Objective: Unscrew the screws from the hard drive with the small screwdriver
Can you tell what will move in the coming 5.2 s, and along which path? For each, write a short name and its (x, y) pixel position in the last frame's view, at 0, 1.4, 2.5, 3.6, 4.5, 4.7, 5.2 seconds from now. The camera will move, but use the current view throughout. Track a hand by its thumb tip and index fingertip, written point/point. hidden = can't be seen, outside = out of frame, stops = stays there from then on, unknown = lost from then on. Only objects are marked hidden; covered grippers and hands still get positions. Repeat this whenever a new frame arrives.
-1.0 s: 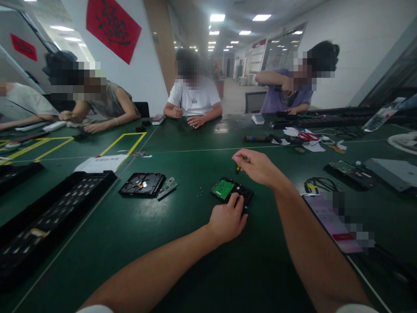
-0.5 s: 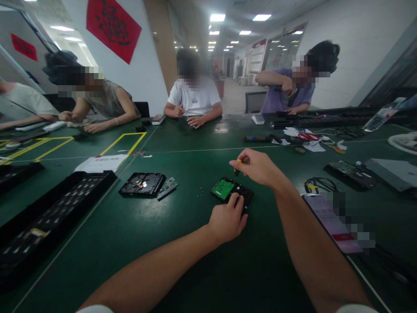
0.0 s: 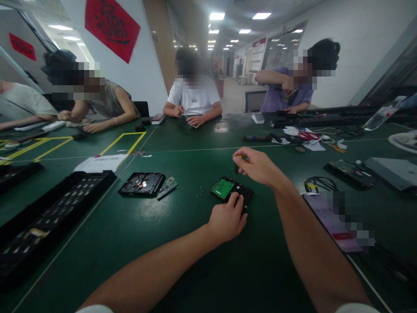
small yellow and black screwdriver: (237, 168) (248, 147) (260, 205) (264, 212) (263, 205) stops
left hand: (246, 214)/(244, 196) (244, 214)/(243, 197) (198, 198)/(197, 188) (200, 183)/(203, 183) (200, 188)/(200, 189) (198, 186)/(199, 184) (200, 187)/(202, 187)
right hand: (235, 158)/(234, 159) (245, 138)/(247, 138) (243, 177)/(241, 180) (245, 181)/(246, 193) (253, 184)/(250, 181) stops

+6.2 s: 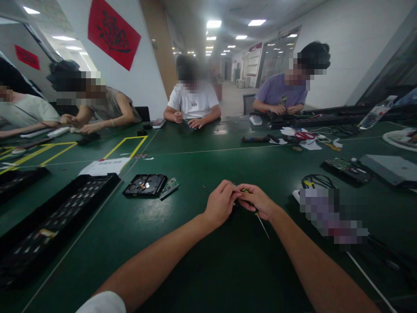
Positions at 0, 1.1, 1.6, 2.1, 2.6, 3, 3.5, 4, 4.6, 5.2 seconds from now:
black hard drive with green circuit board: (231, 199) (231, 199) (231, 199) (230, 197) (236, 197) (241, 199) (237, 189) stops
small yellow and black screwdriver: (255, 210) (257, 212) (259, 208) (264, 202) (267, 202) (272, 203) (272, 204) (257, 193) stops
left hand: (237, 190)/(239, 191) (232, 194)/(234, 193) (235, 197)/(233, 191) (240, 210)/(230, 188) (238, 214)/(237, 184) (234, 218)/(241, 183) (231, 200)/(237, 187) (239, 209)/(242, 192) stops
right hand: (236, 192)/(236, 193) (237, 193)/(236, 194) (241, 188)/(242, 191) (248, 182)/(249, 182) (251, 181)/(251, 182) (251, 185)/(253, 187) (253, 184)/(254, 185) (247, 196)/(247, 197) stops

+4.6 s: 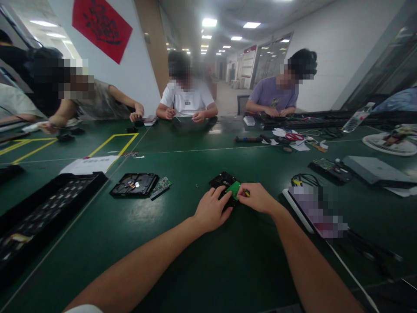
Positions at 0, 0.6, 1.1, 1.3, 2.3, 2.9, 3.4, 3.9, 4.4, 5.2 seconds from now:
black hard drive with green circuit board: (227, 188) (227, 188) (227, 188) (227, 188) (229, 188) (224, 183) (223, 183) stops
small yellow and black screwdriver: (249, 194) (249, 193) (249, 193) (249, 192) (264, 171) (253, 170) (254, 169) (252, 171) (246, 169) (246, 171)
left hand: (231, 207)/(233, 191) (231, 208)/(233, 191) (232, 208)/(233, 191) (232, 207)/(233, 191) (236, 208)/(235, 189) (234, 198)/(231, 182) (231, 195)/(230, 182) (229, 192)/(227, 180) stops
right hand: (240, 196)/(240, 198) (240, 194)/(238, 196) (240, 195)/(239, 197) (240, 194)/(239, 196) (260, 170)/(262, 160) (250, 174)/(257, 157) (249, 174)/(259, 158) (247, 176)/(256, 159) (242, 173)/(249, 158) (242, 176)/(252, 160)

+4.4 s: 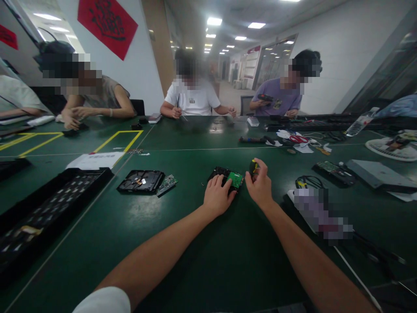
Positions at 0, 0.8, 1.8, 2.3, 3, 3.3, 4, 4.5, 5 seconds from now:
black hard drive with green circuit board: (225, 182) (227, 182) (234, 189) (235, 201) (246, 201) (246, 201) (243, 198) (240, 194) (236, 196)
small yellow and black screwdriver: (253, 170) (254, 171) (263, 170) (262, 169) (257, 174) (246, 173) (228, 174) (226, 175) (218, 161)
left hand: (236, 191)/(233, 179) (234, 192)/(233, 180) (238, 199)/(232, 176) (232, 224)/(232, 194) (244, 186)/(245, 171) (238, 179)/(242, 171) (228, 178)/(227, 179) (227, 182)/(226, 183) (222, 167)/(221, 162)
right hand: (249, 173)/(257, 159) (249, 176)/(260, 161) (257, 174)/(272, 160) (256, 174)/(271, 161) (251, 177)/(265, 165) (247, 180)/(255, 166) (254, 182)/(259, 193) (249, 181)/(253, 180) (236, 192)/(244, 178)

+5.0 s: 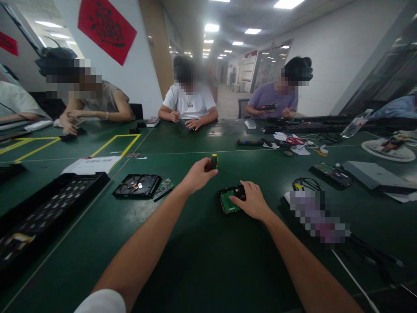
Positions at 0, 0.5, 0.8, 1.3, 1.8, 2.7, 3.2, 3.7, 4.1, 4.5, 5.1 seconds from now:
small yellow and black screwdriver: (214, 164) (214, 166) (214, 166) (215, 166) (217, 167) (218, 167) (219, 168) (220, 170) (220, 170) (220, 170) (224, 171)
left hand: (217, 171)/(217, 166) (217, 171)/(217, 153) (219, 170)/(220, 156) (220, 171)/(221, 157) (220, 171)/(223, 158) (221, 172)/(225, 158) (220, 172)/(225, 158) (223, 175)/(227, 163) (226, 172)/(228, 166) (224, 171)/(231, 161) (224, 173)/(231, 163)

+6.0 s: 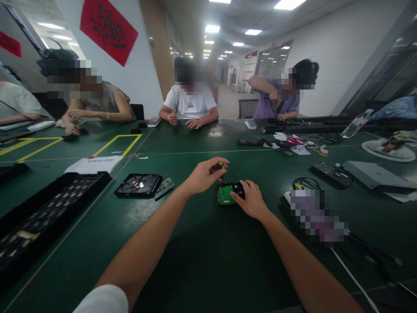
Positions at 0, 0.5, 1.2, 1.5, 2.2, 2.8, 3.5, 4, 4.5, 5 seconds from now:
right hand: (233, 192)/(240, 180) (233, 192)/(240, 180) (233, 192)/(241, 180) (233, 192)/(240, 180) (231, 195)/(235, 180) (231, 196)/(231, 185) stops

